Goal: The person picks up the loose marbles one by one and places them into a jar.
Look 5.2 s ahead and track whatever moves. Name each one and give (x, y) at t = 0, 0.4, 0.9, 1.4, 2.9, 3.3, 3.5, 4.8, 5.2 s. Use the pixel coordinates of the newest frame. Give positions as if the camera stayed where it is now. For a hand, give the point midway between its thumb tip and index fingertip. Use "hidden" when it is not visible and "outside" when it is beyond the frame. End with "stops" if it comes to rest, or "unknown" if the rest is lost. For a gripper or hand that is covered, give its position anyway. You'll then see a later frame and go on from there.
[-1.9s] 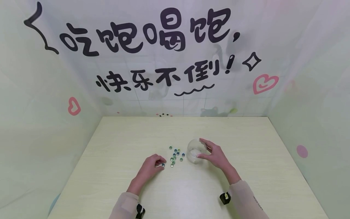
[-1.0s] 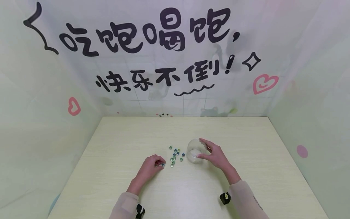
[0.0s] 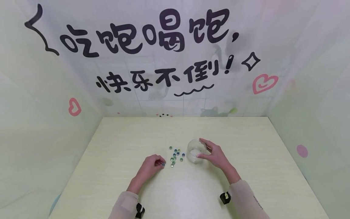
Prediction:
blue glass marble: (163, 164) (163, 164) (163, 164) (164, 163) (166, 160) (167, 159) (168, 159) (173, 154) (175, 153)
left hand: (160, 165) (160, 165) (160, 164) (160, 163) (163, 159) (164, 159) (165, 159) (170, 154) (172, 153)

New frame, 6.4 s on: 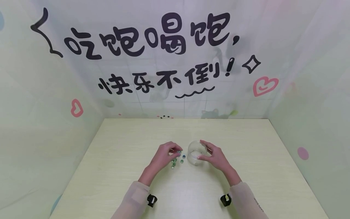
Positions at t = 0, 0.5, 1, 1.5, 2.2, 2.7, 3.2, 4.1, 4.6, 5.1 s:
blue glass marble: (179, 152) (185, 151) (189, 151) (191, 150) (197, 152) (201, 154) stops
left hand: (177, 152) (181, 151) (185, 151) (186, 151) (186, 149) (177, 147) (170, 145) (170, 147) stops

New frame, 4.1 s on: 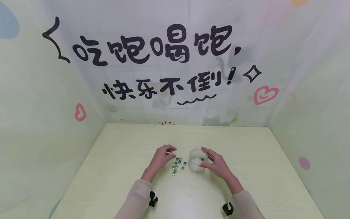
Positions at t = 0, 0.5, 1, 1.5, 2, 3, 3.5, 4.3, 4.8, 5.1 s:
green glass marble: hidden hidden (172, 156) (172, 155) (173, 155) (173, 155) (173, 155) (176, 152) (179, 150) (182, 150)
left hand: (171, 152) (171, 153) (170, 154) (169, 156) (168, 156) (168, 156) (169, 155) (172, 152) (176, 150) (178, 149)

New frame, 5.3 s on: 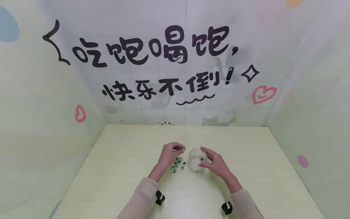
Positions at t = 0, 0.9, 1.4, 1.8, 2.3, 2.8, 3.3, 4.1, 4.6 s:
green glass marble: (183, 150) (191, 152) (193, 154) (195, 156) (197, 157) stops
left hand: (179, 149) (187, 152) (189, 153) (188, 152) (181, 153) (177, 154) (174, 156) (171, 160) (170, 163)

